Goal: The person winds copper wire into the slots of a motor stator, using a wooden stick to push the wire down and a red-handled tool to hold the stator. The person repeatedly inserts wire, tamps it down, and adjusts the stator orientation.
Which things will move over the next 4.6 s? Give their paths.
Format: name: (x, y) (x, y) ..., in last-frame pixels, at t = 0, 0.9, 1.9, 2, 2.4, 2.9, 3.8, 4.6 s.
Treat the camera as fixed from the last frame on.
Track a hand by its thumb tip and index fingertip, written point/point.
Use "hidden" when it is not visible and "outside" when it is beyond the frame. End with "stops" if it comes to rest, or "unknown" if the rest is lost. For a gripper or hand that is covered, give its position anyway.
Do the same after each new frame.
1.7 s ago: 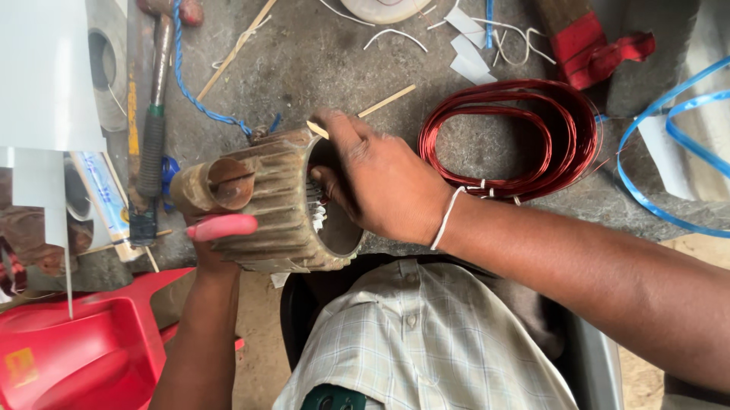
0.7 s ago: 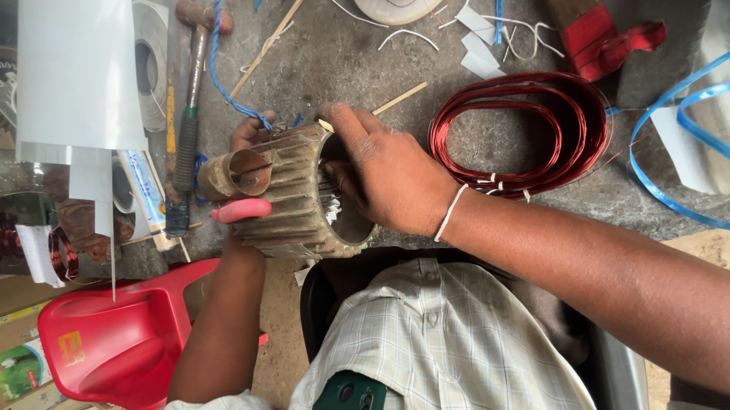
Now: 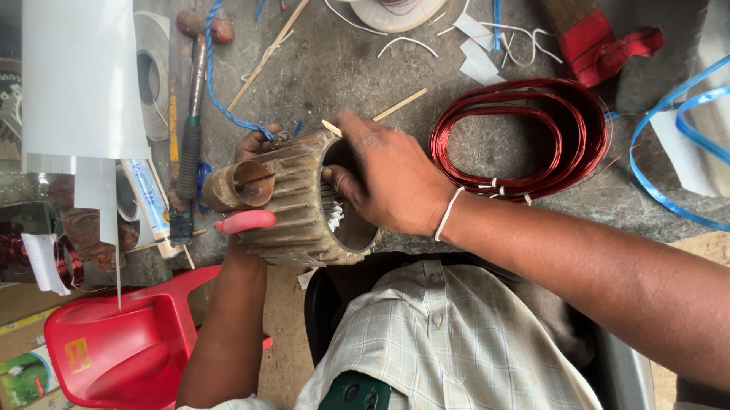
ribbed motor stator with red handle: (292, 199) (380, 169) (486, 148) (481, 148) (462, 157) (470, 155) (480, 159) (481, 172)
left hand: (267, 149)/(275, 129) (347, 156)/(316, 96) (359, 162)/(335, 97) (360, 160)/(338, 100) (359, 162)/(337, 108) (364, 151)/(348, 76) (369, 151)/(350, 64) (363, 164)/(345, 73)
right hand: (334, 175)/(335, 125) (434, 106)/(432, 24) (605, 113)/(606, 42) (571, 110)/(571, 48) (519, 114)/(524, 59) (537, 117)/(549, 55) (547, 104)/(566, 40) (563, 105)/(577, 45)

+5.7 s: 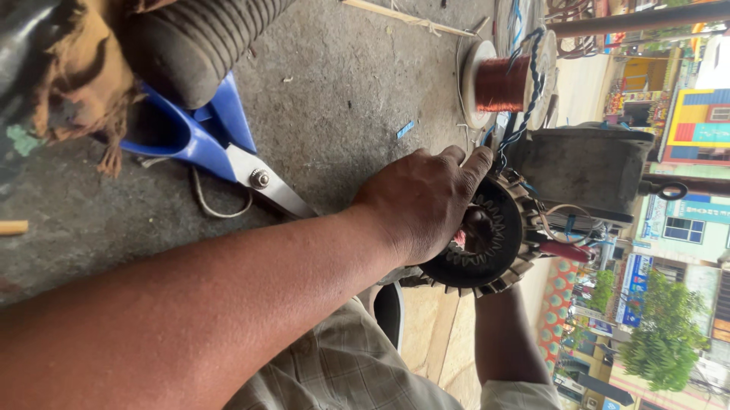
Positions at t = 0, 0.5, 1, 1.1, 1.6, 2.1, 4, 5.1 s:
ribbed motor stator with red handle: (481, 231) (480, 230) (476, 231) (474, 230) (464, 217) (423, 205) (459, 227) (459, 227)
left hand: (459, 216)/(480, 146) (457, 211)/(483, 143) (452, 206)/(479, 147) (447, 199)/(479, 145) (429, 189)/(478, 137) (405, 192)/(456, 128) unknown
right hand: (482, 208)/(478, 186) (471, 209)/(466, 188) (470, 205)/(465, 184) (469, 206)/(464, 185) (457, 185)/(453, 166) (488, 206)/(489, 187) (464, 336)/(454, 325) (399, 317)/(413, 294)

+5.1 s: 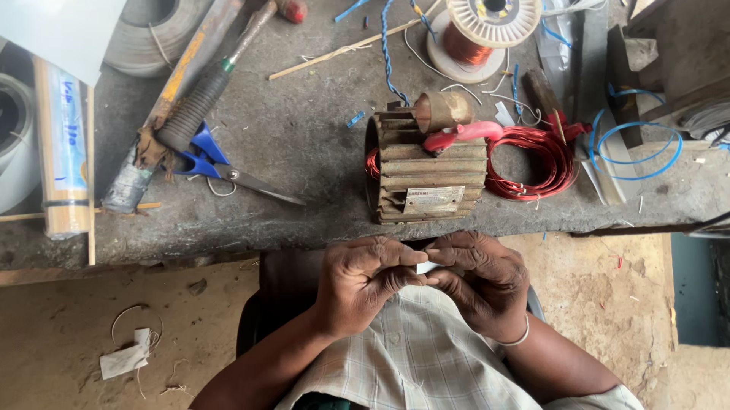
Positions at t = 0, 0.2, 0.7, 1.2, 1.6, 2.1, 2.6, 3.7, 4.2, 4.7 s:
small white insulation paper strip: (425, 268) (424, 273) (420, 265) (408, 271) (401, 270) (390, 270) (383, 265) hidden hidden hidden
left hand: (414, 275)/(420, 260) (418, 280)/(422, 267) (411, 271)/(412, 262) (408, 280)/(411, 263) (402, 280)/(406, 263) (395, 279)/(395, 265) (368, 270)/(365, 259) (398, 151)/(393, 164) (402, 148)/(407, 144) (404, 152)/(403, 156)
right hand: (428, 280)/(434, 253) (428, 281)/(433, 261) (420, 278)/(430, 252) (413, 278)/(423, 258) (408, 275)/(418, 251) (403, 276)/(411, 256) (395, 266)/(397, 255) (449, 134)/(469, 100) (413, 158)/(449, 107) (415, 170)/(461, 114)

